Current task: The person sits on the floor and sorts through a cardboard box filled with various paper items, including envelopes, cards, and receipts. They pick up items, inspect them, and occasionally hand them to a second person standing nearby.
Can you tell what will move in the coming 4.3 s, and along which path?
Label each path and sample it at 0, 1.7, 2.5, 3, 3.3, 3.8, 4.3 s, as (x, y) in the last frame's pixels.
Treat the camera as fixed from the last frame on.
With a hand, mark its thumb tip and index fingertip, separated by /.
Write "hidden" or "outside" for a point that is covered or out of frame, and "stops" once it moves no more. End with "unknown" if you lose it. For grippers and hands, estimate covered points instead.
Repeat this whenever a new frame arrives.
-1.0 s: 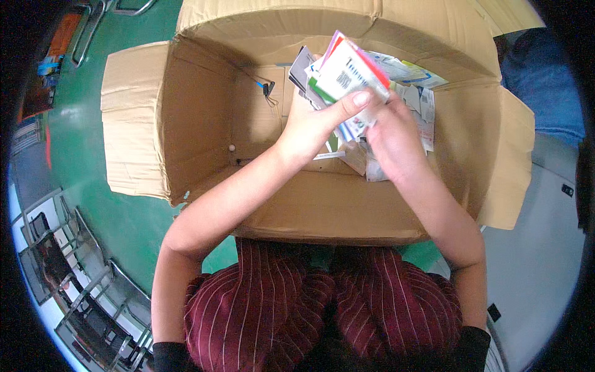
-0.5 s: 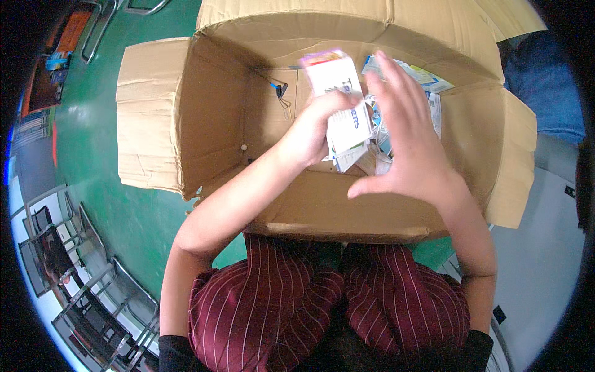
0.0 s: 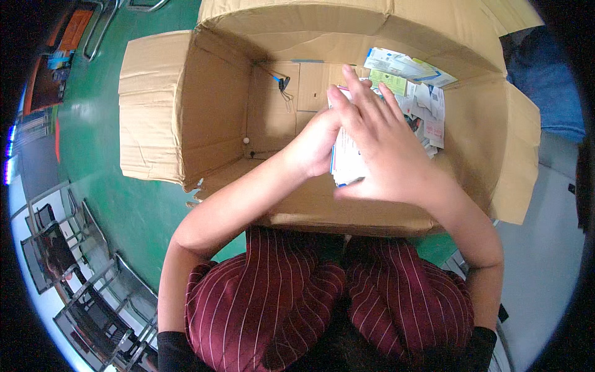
bunch of white business cards: hidden hidden (387, 71) (377, 74) (375, 73) (388, 62) (338, 106)
left hand: (359, 97)/(377, 93) (365, 108)/(362, 95) (337, 148)/(341, 126) (362, 86)/(369, 71) (360, 75)/(380, 78) (343, 102)/(326, 65) (312, 54)/(335, 54)

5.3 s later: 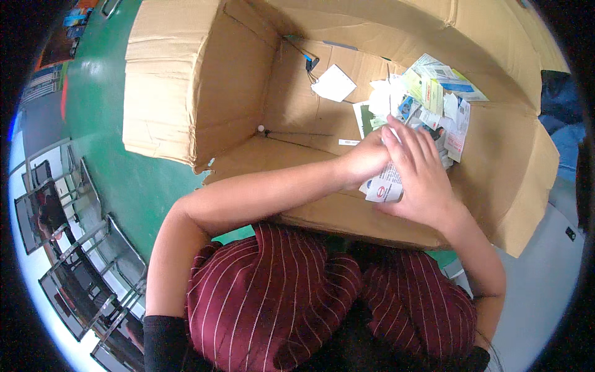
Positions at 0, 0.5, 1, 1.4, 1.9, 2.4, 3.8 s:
bunch of white business cards: (385, 179) (373, 160) (367, 157) (389, 123) (388, 138) (336, 121) (319, 133)
bunch of blue, yellow and white cards: (453, 80) (453, 80) (451, 94) (450, 105) (436, 107) (416, 95) hidden
left hand: (412, 147)/(420, 144) (392, 134)/(405, 127) (386, 136)/(403, 129) (409, 80)/(414, 77) (419, 111)/(430, 107) (366, 101)/(370, 95) (311, 91)/(328, 74)
right hand: (384, 204)/(382, 132) (438, 91)/(450, 64) (463, 99)/(466, 99) (467, 108)/(457, 87) (449, 106)/(437, 94) (452, 99)/(444, 94) unknown

